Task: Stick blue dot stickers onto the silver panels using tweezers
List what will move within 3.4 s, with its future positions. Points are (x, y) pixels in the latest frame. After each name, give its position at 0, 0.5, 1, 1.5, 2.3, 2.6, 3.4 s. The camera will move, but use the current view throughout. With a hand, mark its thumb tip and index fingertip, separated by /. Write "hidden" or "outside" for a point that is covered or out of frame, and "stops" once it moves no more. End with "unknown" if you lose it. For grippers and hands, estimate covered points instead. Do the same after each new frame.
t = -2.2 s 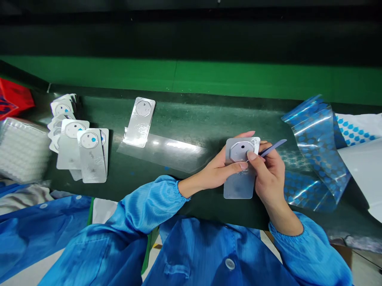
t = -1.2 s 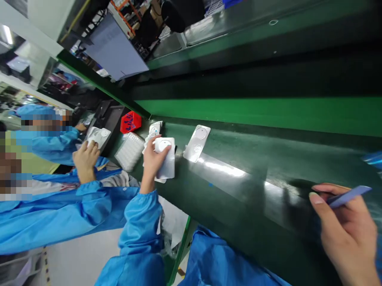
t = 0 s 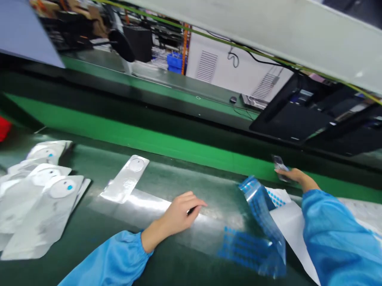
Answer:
lavender tweezers: (271, 228) (261, 218) (253, 210) (245, 238) (240, 209) (240, 208) (231, 207)
silver phone back panel: (267, 187) (233, 205) (197, 224) (202, 227) (203, 231) (203, 231) (207, 225)
left hand: (199, 205)/(206, 208) (204, 209)/(210, 199) (210, 211)/(214, 207) (220, 224)/(216, 226) (218, 233)/(222, 214) (219, 232)/(223, 213) (218, 222)/(217, 199)

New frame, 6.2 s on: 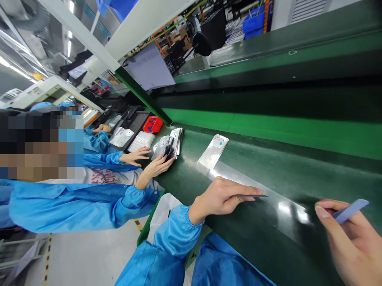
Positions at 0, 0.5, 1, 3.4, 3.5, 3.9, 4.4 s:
lavender tweezers: (349, 212) (340, 211) (341, 207) outside outside hidden hidden
silver phone back panel: (248, 195) (188, 162) (193, 149) stops
silver phone back panel: (213, 151) (213, 151) (215, 150) (248, 142) stops
left hand: (248, 197)/(262, 197) (194, 148)/(193, 139) (220, 151)/(211, 143) (331, 282)/outside (330, 283)/outside (345, 270)/outside outside
right hand: (311, 206)/(316, 208) (309, 205)/(311, 207) (313, 201)/(313, 203) outside outside unknown

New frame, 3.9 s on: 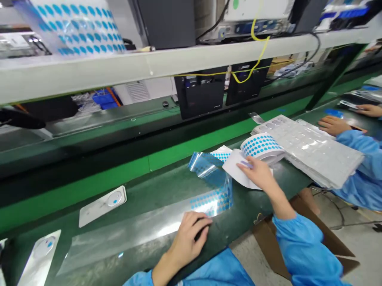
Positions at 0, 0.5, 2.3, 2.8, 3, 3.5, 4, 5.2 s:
lavender tweezers: (246, 164) (291, 187) (257, 178) (266, 170) (269, 170) (251, 168) (194, 157) (185, 156)
clear film strip with blue dots: (220, 193) (226, 186) (238, 204) (253, 196) (256, 194) (203, 188) (170, 196) (151, 189)
white backing paper piece: (244, 169) (219, 167) stops
left hand: (204, 227)/(211, 220) (210, 163)/(206, 162) (209, 197)/(214, 200) (205, 201)/(207, 193) (227, 220)/(228, 203) (191, 175)/(195, 181) (147, 188)/(156, 190) outside
right hand: (236, 160)/(242, 166) (270, 179)/(280, 176) (237, 181)/(246, 188) (251, 168)/(262, 181) (252, 167)/(261, 179) (232, 164)/(236, 153) (185, 159)/(186, 160) (181, 165)/(181, 158)

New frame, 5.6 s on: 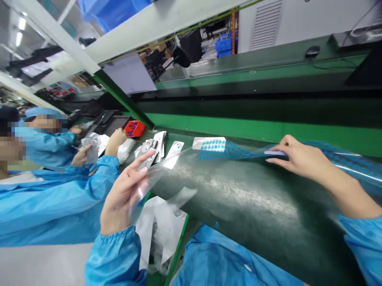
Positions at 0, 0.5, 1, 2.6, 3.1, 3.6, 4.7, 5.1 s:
lavender tweezers: (275, 153) (280, 153) outside hidden hidden hidden hidden hidden
clear film strip with blue dots: (239, 151) (256, 183) hidden (256, 163) (256, 187) (238, 171) stops
left hand: (142, 169)/(152, 150) (121, 175)/(137, 166) unknown
right hand: (265, 158)/(268, 151) (277, 168)/(287, 167) outside unknown

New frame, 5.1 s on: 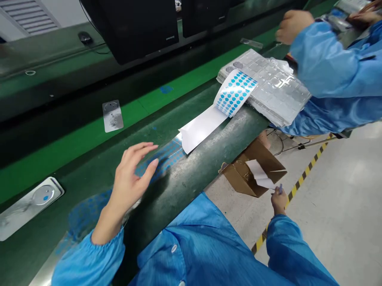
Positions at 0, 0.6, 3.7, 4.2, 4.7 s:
lavender tweezers: (293, 178) (251, 156) (154, 181) (141, 178) (120, 172)
silver phone back panel: (112, 116) (112, 116) (14, 168) outside (66, 227)
clear film strip with blue dots: (107, 203) (117, 204) (94, 231) (98, 195) (98, 195)
white backing paper piece: (263, 164) (237, 178) hidden hidden hidden
left hand: (156, 162)/(157, 149) (154, 202)/(150, 183) outside/(22, 157) outside (52, 241)/(66, 221)

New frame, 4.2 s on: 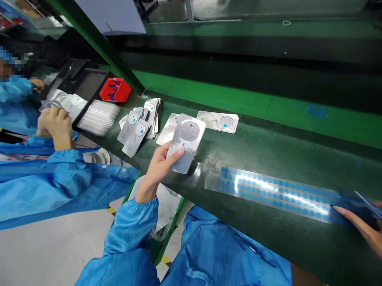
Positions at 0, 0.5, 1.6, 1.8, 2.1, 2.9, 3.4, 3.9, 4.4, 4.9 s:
lavender tweezers: (317, 187) (358, 183) (271, 155) (269, 155) (302, 151) (311, 147) (309, 147) (309, 151) (292, 153) (282, 157)
silver phone back panel: (185, 144) (227, 146) (237, 133) (238, 134) (246, 144) (251, 171) (251, 170) (255, 169) (259, 171) (244, 158)
left hand: (187, 149)/(189, 143) (230, 151)/(228, 142) (245, 123)/(244, 122) (245, 124)/(246, 122) (255, 134)/(257, 134) (274, 161)/(272, 155) (275, 162)/(272, 156) (273, 156)/(268, 138) (273, 160)/(269, 140) (263, 144)/(255, 145)

